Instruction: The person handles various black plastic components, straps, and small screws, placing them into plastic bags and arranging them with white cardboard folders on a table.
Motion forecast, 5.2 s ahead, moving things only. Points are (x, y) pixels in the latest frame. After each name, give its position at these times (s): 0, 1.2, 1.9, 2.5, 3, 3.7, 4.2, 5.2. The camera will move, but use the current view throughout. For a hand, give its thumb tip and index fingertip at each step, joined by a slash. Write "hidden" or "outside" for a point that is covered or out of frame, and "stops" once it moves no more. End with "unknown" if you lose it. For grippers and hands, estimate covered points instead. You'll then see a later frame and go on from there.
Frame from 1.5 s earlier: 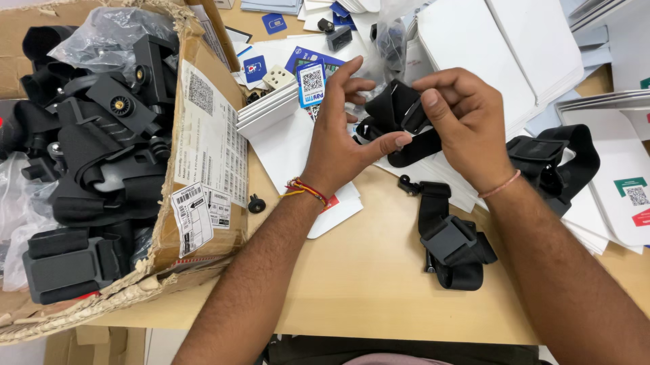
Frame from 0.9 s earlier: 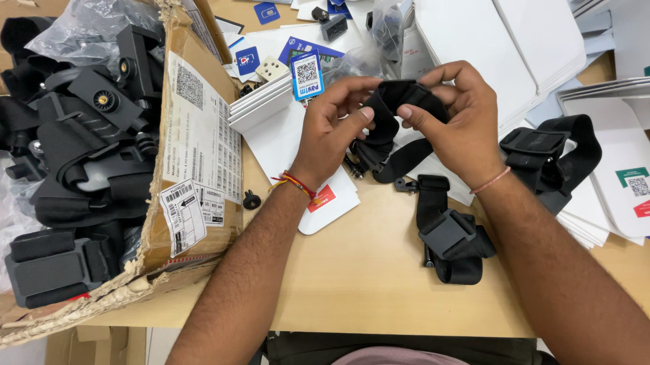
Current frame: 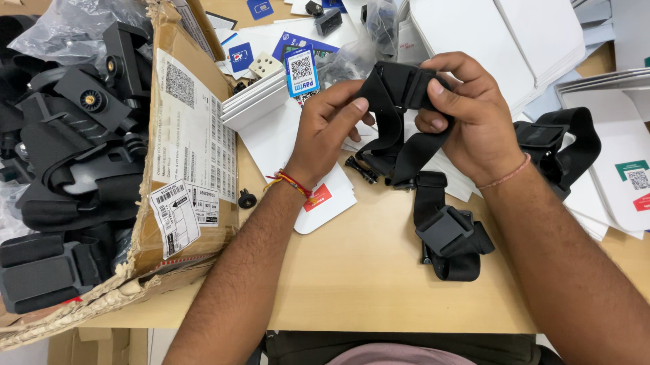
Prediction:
black head strap with mount: (398, 120) (387, 127) (380, 131) (410, 110) (378, 127) (375, 112) (390, 116) (375, 108)
left hand: (364, 102)/(376, 85) (382, 114)/(369, 98) (378, 112)/(366, 99) (403, 133)/(400, 126) (373, 109)/(371, 110) (368, 103)/(373, 96) (370, 129)/(381, 113) (367, 102)/(355, 84)
right hand: (432, 83)/(427, 71) (395, 104)/(411, 87) (380, 124)/(400, 75) (431, 85)/(446, 74) (397, 123)/(404, 106) (404, 122)/(389, 97) (428, 87)/(440, 74) (406, 104)/(391, 94)

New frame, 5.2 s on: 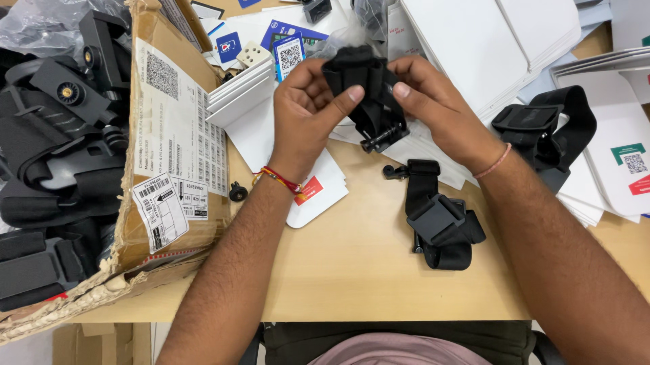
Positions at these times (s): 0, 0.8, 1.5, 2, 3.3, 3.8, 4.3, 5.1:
black head strap with mount: (366, 96) (349, 84) (373, 99) (372, 110) (362, 85) (371, 82) (163, 105) hidden
left hand: (358, 91)/(344, 71) (340, 80)/(323, 59) (365, 108)/(355, 81) (363, 119)/(364, 90) (357, 96)/(341, 71) (376, 124)/(346, 59) (362, 126)/(362, 98) (367, 132)/(364, 117)
right hand: (398, 91)/(382, 81) (379, 126)/(358, 101) (382, 98)/(383, 67) (377, 113)/(385, 67) (363, 113)/(371, 51) (378, 103)/(392, 68) (208, 132)/(165, 84) outside

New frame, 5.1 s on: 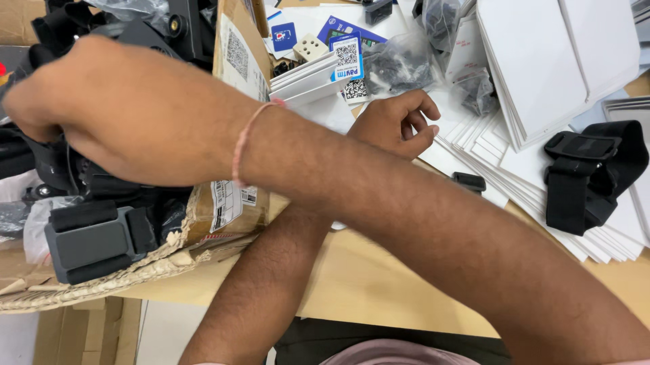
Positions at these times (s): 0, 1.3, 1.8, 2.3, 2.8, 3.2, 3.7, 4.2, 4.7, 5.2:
black head strap with mount: (468, 182) (468, 182) (455, 211) (453, 132) (448, 109) (443, 109) (466, 103) (466, 106) (442, 107) (431, 104)
small black mount adapter: hidden (446, 177) (456, 106) hidden hidden hidden hidden hidden hidden (466, 88)
left hand: (436, 133)/(434, 118) (441, 118)/(439, 112) (462, 207)/(437, 169) (432, 84)/(428, 92) (444, 115)/(436, 89) (442, 106)/(438, 84) (435, 110)/(433, 54) (441, 135)/(440, 106) (428, 111)/(441, 86) (428, 91)/(421, 68)
right hand: (76, 128)/(61, 132) (457, 185)/(450, 166) (484, 103)/(498, 85) (487, 100)/(484, 90) (468, 110)/(478, 84) (452, 123)/(469, 92) (486, 109)/(481, 98) (506, 110)/(484, 93) (454, 133)/(456, 115) (441, 152)/(444, 131)

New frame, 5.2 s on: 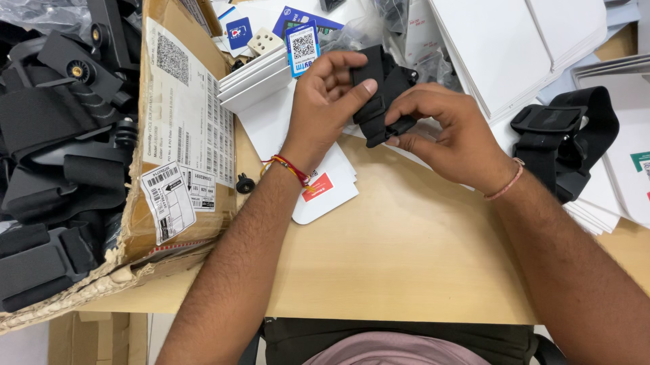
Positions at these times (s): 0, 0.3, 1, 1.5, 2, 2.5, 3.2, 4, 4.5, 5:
black head strap with mount: (380, 95) (392, 80) (369, 94) (398, 92) (400, 93) (422, 73) (406, 88) (398, 86) (398, 83) (329, 64)
left hand: (372, 82)/(365, 58) (380, 78)/(345, 61) (365, 91)/(329, 47) (383, 103)/(388, 67) (378, 102)/(397, 71) (382, 99)/(384, 69) (403, 121)/(397, 82) (396, 119)/(385, 84) (396, 117)/(381, 94) (391, 116)/(379, 91)
right hand: (393, 144)/(392, 122) (411, 108)/(415, 81) (390, 144)/(390, 123) (405, 103)/(428, 67) (409, 106)/(422, 77) (432, 79)/(433, 59) (415, 95)/(416, 72) (407, 110)/(407, 71) (407, 107)/(398, 78) (330, 100)/(339, 28)

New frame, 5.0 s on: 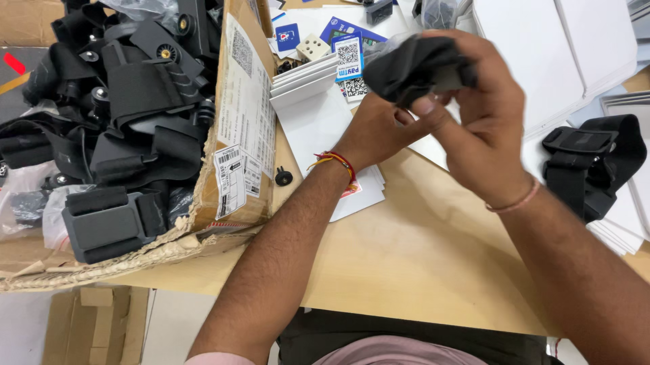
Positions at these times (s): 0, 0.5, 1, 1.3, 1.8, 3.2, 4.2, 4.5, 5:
clear bag of parts with white ring: (401, 60) (401, 60) (401, 60) (401, 60) (401, 71) (438, 100) (417, 107) (417, 115) (414, 125)
left hand: (438, 125)/(426, 102) (441, 132)/(433, 117) (434, 131)/(427, 117) (423, 129)/(426, 117) (398, 108)/(389, 65) (425, 141)/(428, 56) (404, 82)/(394, 75) (401, 94)/(405, 88) (398, 98)/(395, 105)
right hand: (413, 100)/(433, 39) (18, 77)/outside (182, 107)/(155, 83) (431, 48)/(425, 43) (425, 98)/(433, 54) (457, 73)/(484, 60) (457, 73)/(468, 50) (460, 92)/(438, 94) (422, 150)/(412, 97)

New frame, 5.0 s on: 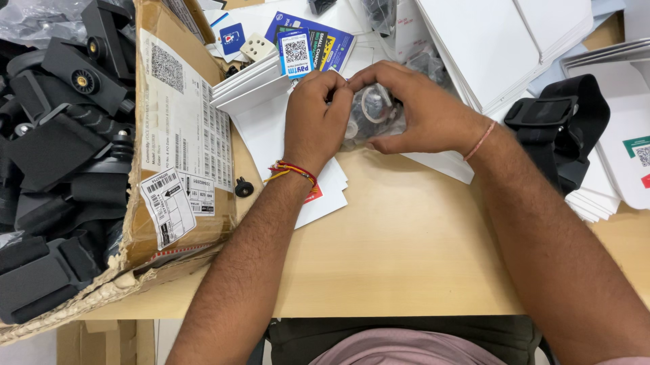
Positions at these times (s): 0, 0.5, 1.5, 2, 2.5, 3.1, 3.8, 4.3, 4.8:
clear bag of parts with white ring: (371, 114) (376, 73) (372, 36) (125, 138) outside outside stops
clear bag of black parts: (379, 14) (379, 14) (379, 14) (379, 14) (379, 14) (379, 14) (379, 14) outside (382, 25)
left hand: (343, 89)/(344, 96) (383, 101)/(348, 42) (369, 104)/(351, 52) (382, 116)/(380, 86) (382, 113)/(380, 98) (363, 106)/(365, 93) (368, 106)/(370, 98) (365, 104)/(366, 97) (368, 98)/(358, 71)
right hand: (374, 142)/(354, 88) (371, 96)/(384, 40) (368, 84)/(398, 7) (190, 187)/(154, 111) (49, 217)/outside (364, 56)/(359, 45) (373, 55)/(368, 19) (365, 55)/outside (378, 41)/(385, 26)

